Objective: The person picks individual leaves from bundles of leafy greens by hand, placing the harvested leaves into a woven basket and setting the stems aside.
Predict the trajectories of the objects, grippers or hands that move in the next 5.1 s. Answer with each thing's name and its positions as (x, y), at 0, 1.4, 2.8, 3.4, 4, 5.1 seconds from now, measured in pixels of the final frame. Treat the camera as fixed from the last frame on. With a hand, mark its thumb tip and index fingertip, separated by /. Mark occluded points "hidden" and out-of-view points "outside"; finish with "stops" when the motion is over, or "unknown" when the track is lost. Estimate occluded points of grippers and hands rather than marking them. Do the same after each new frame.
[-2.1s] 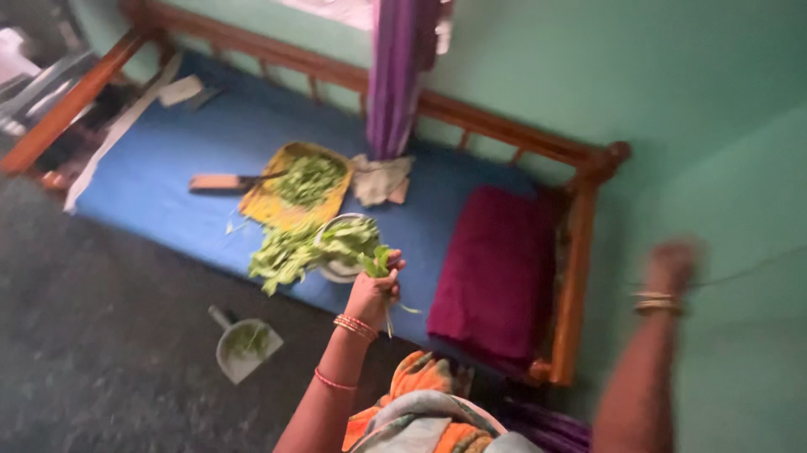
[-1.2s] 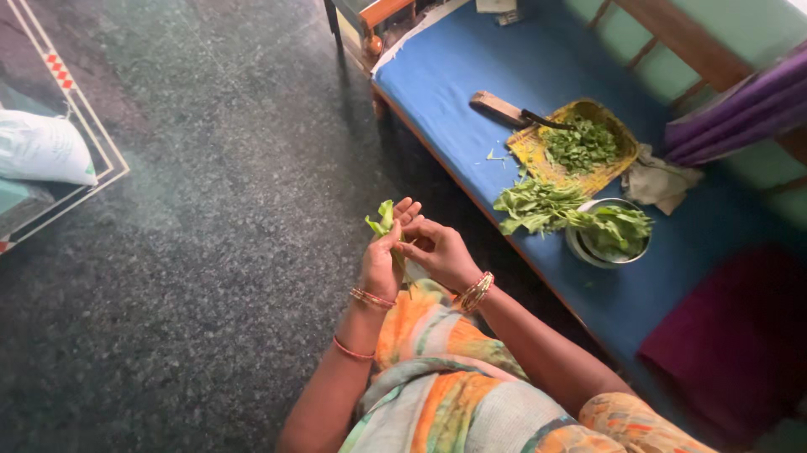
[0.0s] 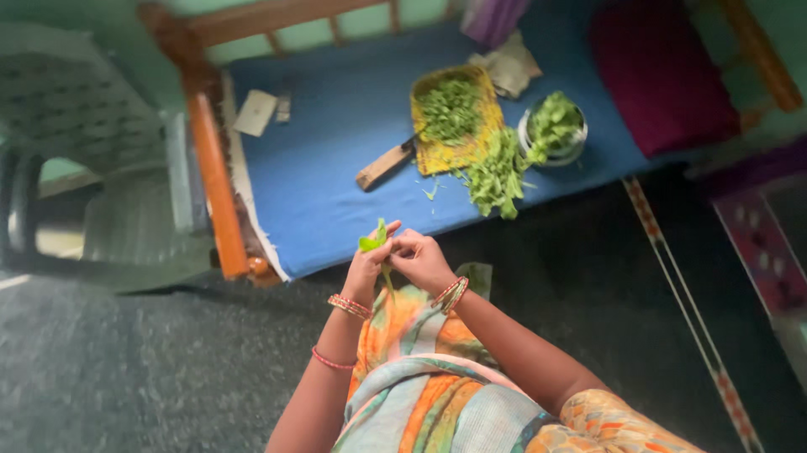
small bunch of leafy greens: (377, 244) (447, 172) (468, 216) (467, 204) (469, 209) (458, 157)
left hand: (391, 241)/(396, 225) (367, 126)/(367, 124) (382, 126)/(396, 123) (380, 21)/(390, 24) (486, 141)/(475, 160) (454, 161)/(460, 168)
right hand: (384, 257)/(384, 253) (442, 172)/(442, 177) (462, 214)/(454, 225) (463, 199)/(460, 202) (465, 207)/(464, 208) (451, 153)/(467, 158)

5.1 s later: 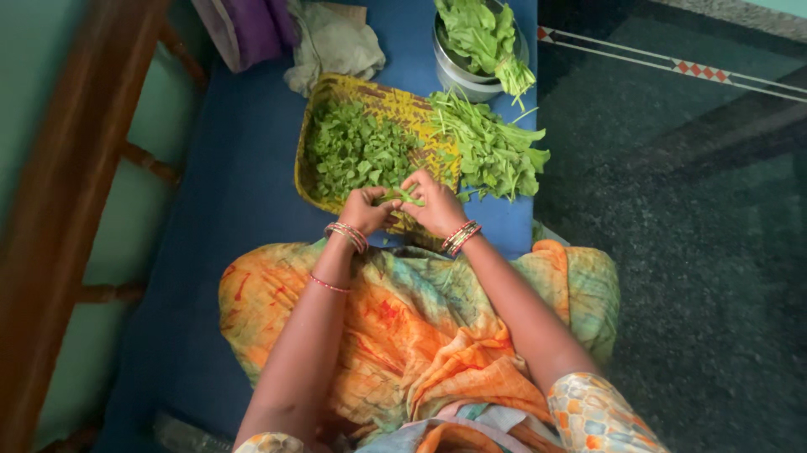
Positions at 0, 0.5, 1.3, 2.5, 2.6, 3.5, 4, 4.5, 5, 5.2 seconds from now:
small bunch of leafy greens: (398, 196) (391, 196) (390, 196) (366, 179) (367, 179) (390, 199) stops
left hand: (400, 202)/(400, 195) (387, 193)/(383, 188) (392, 195)/(372, 189) (380, 180)/(371, 180) (379, 181)/(371, 181) (396, 198)/(387, 193) (393, 195)/(387, 195) (388, 193)/(388, 191) (395, 194)/(384, 196) (390, 195)/(384, 199)
right hand: (400, 204)/(408, 187) (409, 194)/(405, 192) (408, 198)/(407, 196) (583, 222)/(585, 220) (584, 222)/(588, 222) (403, 201)/(401, 193) (406, 193)/(403, 188) (401, 201)/(400, 186) (406, 194)/(404, 190) (411, 195)/(412, 183)

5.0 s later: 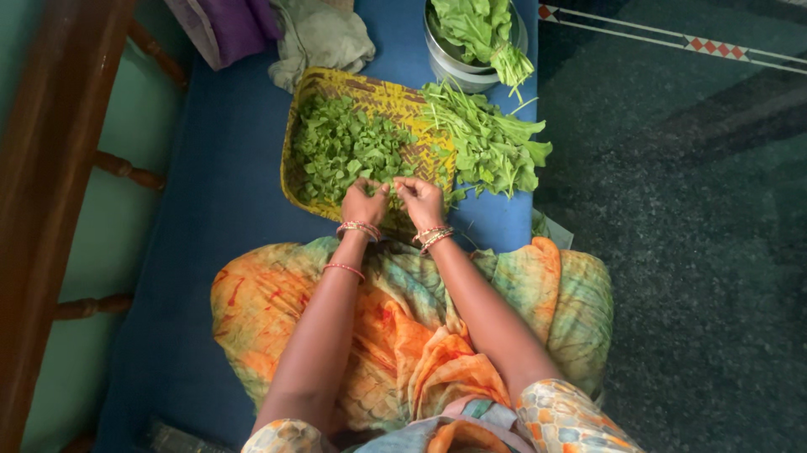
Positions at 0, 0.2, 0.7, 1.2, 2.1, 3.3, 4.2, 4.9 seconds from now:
left hand: (387, 188)/(375, 190) (382, 189)/(375, 192) (385, 187)/(379, 186) (381, 185)/(381, 186) (363, 183)/(356, 180) (404, 204)/(415, 184) (377, 176)/(380, 176) (370, 177)/(363, 193)
right hand: (398, 187)/(396, 183) (403, 189)/(404, 175) (395, 187)/(394, 179) (398, 188)/(398, 173) (393, 186)/(391, 181) (426, 201)/(421, 200) (431, 192)/(429, 190) (456, 203)/(450, 195)

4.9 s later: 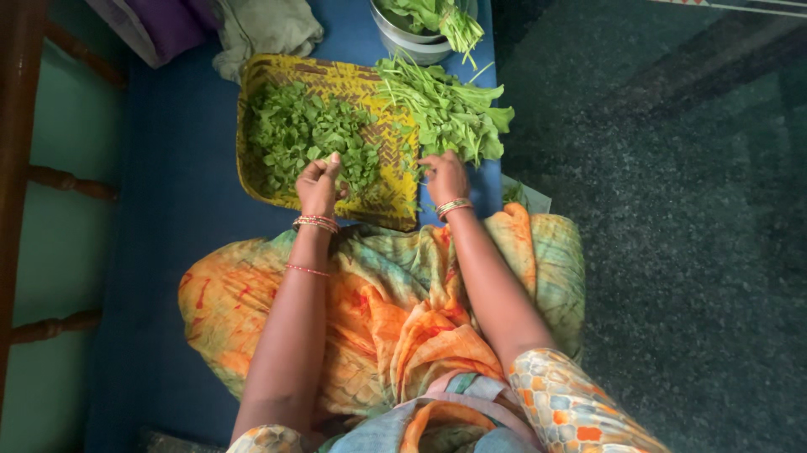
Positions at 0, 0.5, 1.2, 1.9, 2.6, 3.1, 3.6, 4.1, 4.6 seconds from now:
small leafy sprig: (429, 170) (373, 171) (371, 167) (363, 159) (363, 173) (366, 180) (360, 175) (355, 170) (364, 177)
left hand: (335, 154)/(330, 171) (357, 160)/(352, 173) (348, 163)/(356, 164) (321, 158)/(314, 152) (359, 174)/(356, 174) (352, 180)/(349, 180) (360, 173)/(358, 179) stops
right hand: (428, 173)/(421, 165) (384, 171)/(385, 165) (378, 169)/(382, 163) (364, 170)/(376, 171) (366, 169)/(368, 170) (380, 172)/(384, 172) (365, 173)/(364, 167) (366, 176)/(364, 165) (362, 183)/(361, 171)

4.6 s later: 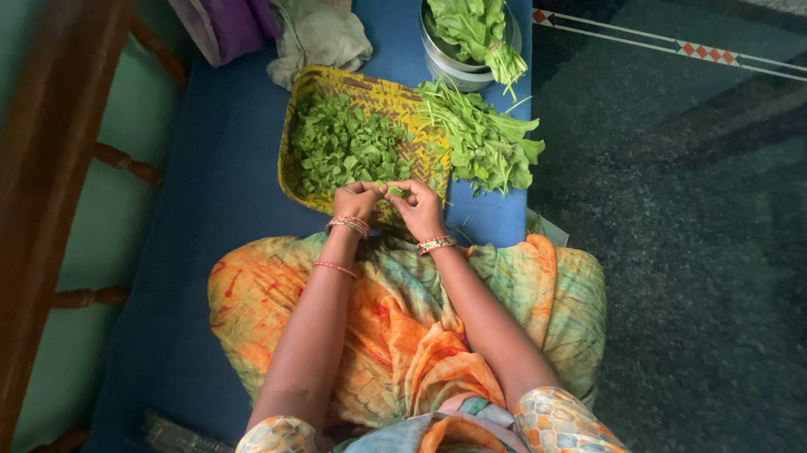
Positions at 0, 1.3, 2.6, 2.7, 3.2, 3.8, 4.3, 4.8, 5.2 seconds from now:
small green leaves with thin stems: hidden hidden hidden hidden (430, 209) (414, 201) (413, 195) (432, 188) (411, 188)
large long-stemmed green leaf: hidden hidden hidden hidden hidden (483, 166) (484, 182) (486, 175) (486, 175)
left hand: (384, 184)/(380, 191) (349, 168)/(334, 155) (348, 156)/(343, 151) (350, 155)/(345, 150) (430, 214)/(435, 202) (422, 203)/(427, 197) (419, 193)/(428, 193) (425, 191)/(432, 198) (410, 185)/(416, 189)
right hand: (389, 197)/(389, 186) (396, 190)/(399, 178) (473, 180)/(470, 172) (472, 178)/(470, 171) (438, 203)/(432, 199) (500, 177)/(506, 178) (510, 183)/(509, 182) (443, 210)/(440, 205) (466, 192)/(469, 186)

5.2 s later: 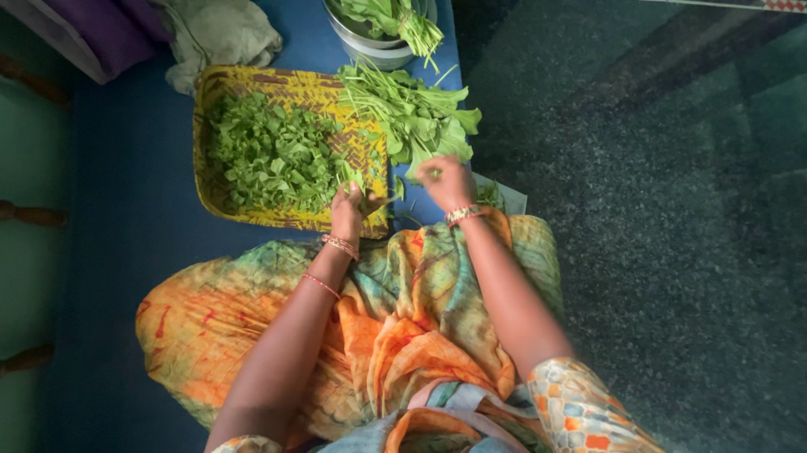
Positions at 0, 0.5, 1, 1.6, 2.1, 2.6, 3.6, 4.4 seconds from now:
small green leaves with thin stems: (356, 182) (355, 183) (356, 185) (360, 173) (342, 164) (361, 169) (341, 173) (330, 169)
large long-stemmed green leaf: (426, 154) (427, 145) (432, 140) (399, 159) (357, 166) (368, 171) (348, 171) (339, 168)
left hand: (354, 180)/(362, 182) (366, 184)/(362, 185) (351, 175)/(369, 173) (367, 175)/(381, 172) (355, 168)/(365, 171) (372, 184)/(353, 164) (354, 168)/(365, 180) (351, 171)/(349, 163)
right hand: (414, 178)/(416, 170) (410, 158)/(423, 147) (441, 147)/(450, 146) (402, 170)/(411, 169) (381, 205)/(379, 188) (378, 187)/(370, 167) (368, 193)/(367, 186) (459, 125)/(462, 123)

